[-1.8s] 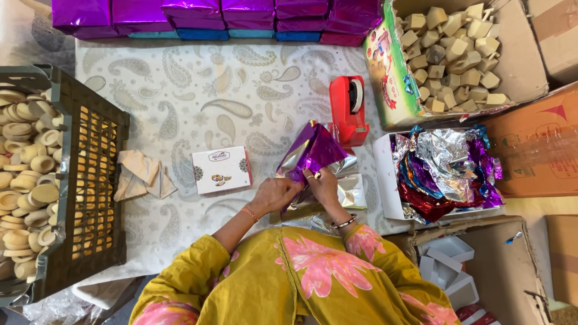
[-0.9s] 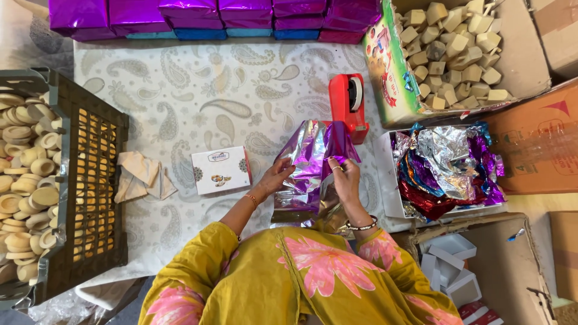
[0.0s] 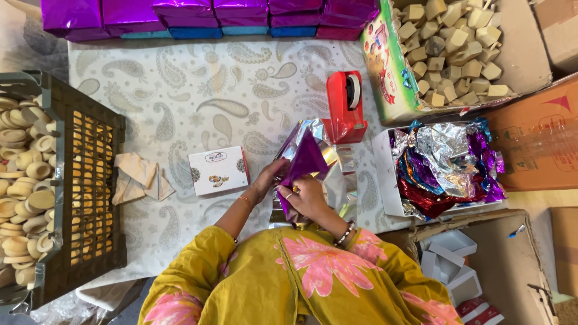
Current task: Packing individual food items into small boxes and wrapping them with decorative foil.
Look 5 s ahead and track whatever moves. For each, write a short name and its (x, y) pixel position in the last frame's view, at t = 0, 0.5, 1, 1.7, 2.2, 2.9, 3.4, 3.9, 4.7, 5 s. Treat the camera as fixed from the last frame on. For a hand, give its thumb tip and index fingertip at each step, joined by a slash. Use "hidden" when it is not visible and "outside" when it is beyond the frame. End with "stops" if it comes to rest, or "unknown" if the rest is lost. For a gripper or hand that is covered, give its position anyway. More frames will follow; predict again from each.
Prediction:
purple and silver foil sheet: (305, 167) (299, 163) (302, 167) (368, 166) (463, 177) hidden hidden hidden hidden hidden
purple and silver foil sheet: hidden hidden hidden (308, 146) (309, 161) (303, 147) (258, 163) (161, 174) (148, 221) (130, 230)
left hand: (282, 161)/(291, 163) (284, 169)/(289, 166) (286, 165)/(289, 169) (279, 163)/(281, 164) (277, 159)/(279, 161) (276, 163)/(264, 148) (231, 165)/(234, 165) (123, 162)/(112, 160) (193, 192)/(178, 175) (227, 192)/(220, 174)
right hand: (280, 188)/(287, 185) (288, 175)/(295, 168) (303, 166)/(305, 168) (413, 141)/(412, 137) (474, 159)/(493, 153) (292, 174)/(297, 170) (295, 173)/(297, 162) (294, 188)/(298, 167) (294, 180)/(296, 169) (293, 177)/(293, 166)

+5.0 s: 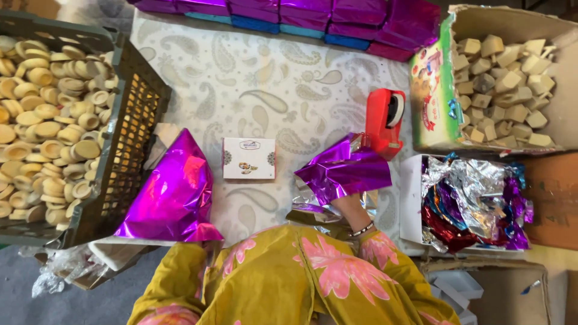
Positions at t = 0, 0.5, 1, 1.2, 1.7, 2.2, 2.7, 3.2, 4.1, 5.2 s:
red tape dispenser: (385, 122) (385, 122) (385, 122) (385, 122) (385, 122) (385, 122) (385, 122) (385, 122) (390, 122) (374, 129)
purple and silver foil sheet: (173, 194) (273, 197) (348, 211) stops
stack of purple and silver foil sheets: (340, 179) (340, 179) (340, 179) (340, 179) (340, 179) (340, 179) (340, 179) (349, 163) (349, 169) (349, 169)
left hand: (259, 181)/(257, 162) (311, 200)/(318, 185) (332, 199)/(334, 177) (327, 192)/(323, 169) (324, 191)/(316, 167) (318, 191)/(323, 180) (315, 194)/(323, 167) (319, 186)/(327, 155) (315, 187)/(312, 185) (317, 187)/(319, 177)
right hand: (324, 181)/(325, 170) (329, 189)/(329, 187) (330, 165)/(330, 162) (329, 168)/(331, 161) (326, 158)/(328, 155) (328, 163)/(331, 162) (330, 164)/(335, 160) (370, 172)/(373, 168) (383, 146)/(404, 144) (380, 153)/(388, 151)

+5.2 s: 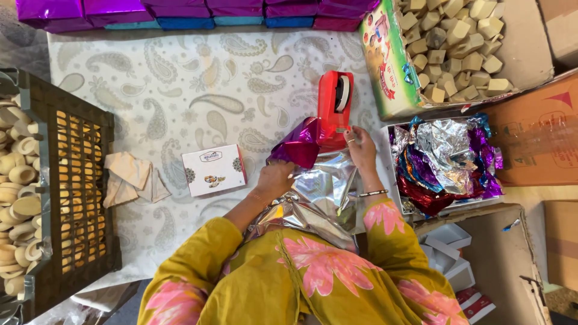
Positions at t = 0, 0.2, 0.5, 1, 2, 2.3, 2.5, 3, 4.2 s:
left hand: (291, 181)/(291, 170) (292, 185)/(296, 169) (287, 189)/(291, 177) (286, 191)/(289, 180) (285, 190)/(288, 180) (285, 191)/(288, 181) (285, 191)/(288, 180) (285, 192)/(287, 181) (289, 192)/(293, 181)
right hand: (345, 132)/(354, 127) (349, 131)/(353, 122) (326, 142)/(351, 126) (327, 149)/(359, 131) (348, 133)/(350, 130) stops

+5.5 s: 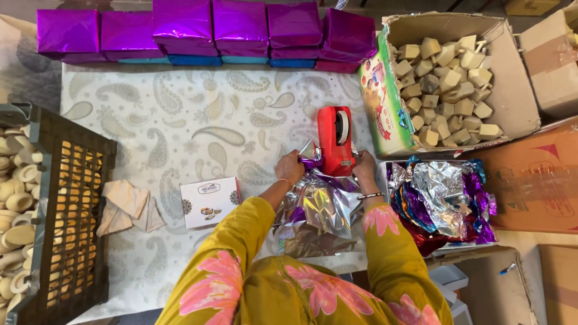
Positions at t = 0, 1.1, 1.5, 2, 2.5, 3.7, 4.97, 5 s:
white printed small box: (210, 202) (210, 202) (210, 202) (210, 202) (210, 202) (196, 207) (242, 179) (240, 180)
red tape dispenser: (336, 140) (335, 128) stops
purple and silver foil sheet: (312, 237) (299, 247) (277, 242) (201, 261) (204, 256) (134, 248) (166, 240) (166, 238)
stack of purple and silver foil sheets: (323, 185) (337, 180) (332, 195) stops
left hand: (300, 163)/(298, 157) (282, 229)/(280, 213) (251, 238)/(252, 219) (164, 238)/(158, 223) (157, 231)/(153, 216) (60, 224)/(59, 220) (149, 215)/(152, 208) (150, 214)/(153, 207)
right hand: (352, 155)/(356, 155) (332, 192)/(336, 185) (310, 207)/(312, 198) (290, 233)/(291, 226) (251, 233)/(252, 225) (184, 243)/(174, 209) (210, 192)/(215, 165) (207, 191)/(213, 165)

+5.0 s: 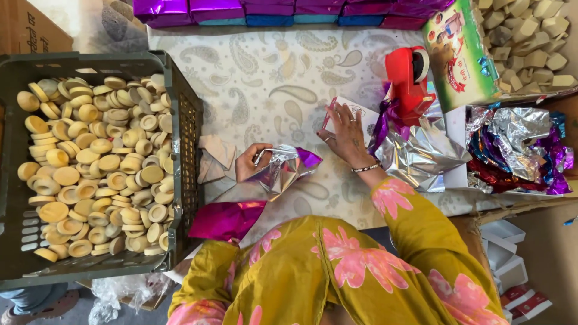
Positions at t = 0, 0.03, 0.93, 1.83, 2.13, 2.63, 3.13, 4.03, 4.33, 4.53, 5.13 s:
purple and silver foil sheet: (262, 185) (262, 184) (307, 172) (270, 170) (280, 167) (278, 162) (283, 155) (290, 159) (294, 159) (296, 164) (296, 168)
left hand: (267, 154)/(269, 148) (268, 153)/(269, 147) (281, 170)/(280, 151) (296, 185)/(286, 156) (295, 183)/(283, 154) (288, 193)/(275, 169) (283, 180)/(277, 161) (287, 180)/(280, 154) (300, 172)/(291, 147) (295, 165)/(293, 147) (273, 135)/(267, 124)
right hand: (320, 134)/(327, 107) (319, 132)/(328, 107) (346, 133)/(343, 126) (301, 123)/(303, 113) (290, 175)/(287, 162) (298, 171)/(290, 152) (309, 166)/(306, 154) (332, 134)/(338, 117) (304, 168)/(302, 161) (303, 182)/(300, 162) (302, 184)/(301, 163)

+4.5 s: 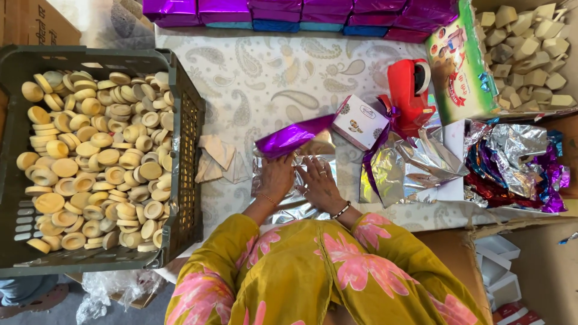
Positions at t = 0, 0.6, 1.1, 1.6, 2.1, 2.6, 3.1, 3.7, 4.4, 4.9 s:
white printed small box: (360, 122) (360, 122) (360, 122) (360, 122) (360, 122) (360, 122) (360, 122) (355, 120) (349, 128) (345, 133)
purple and silver foil sheet: (294, 167) (294, 171) (290, 167) (296, 169) (297, 165) (293, 162) (306, 172) stops
left hand: (293, 168)/(292, 150) (273, 137)/(267, 126) (290, 176)/(292, 158) (298, 172)/(294, 154) (276, 148)/(272, 127) (298, 163)/(300, 148) (304, 177)/(304, 170) (302, 171)/(291, 156) (304, 178)/(306, 174) (302, 175)/(302, 175)
right hand: (300, 185)/(298, 165) (299, 187)/(298, 166) (300, 185)/(298, 165) (303, 183)/(302, 167) (304, 189)/(305, 168) (305, 189)/(306, 168) (313, 184)/(311, 166) (354, 122)/(365, 103) (349, 127)/(365, 123) (347, 130)/(348, 136)

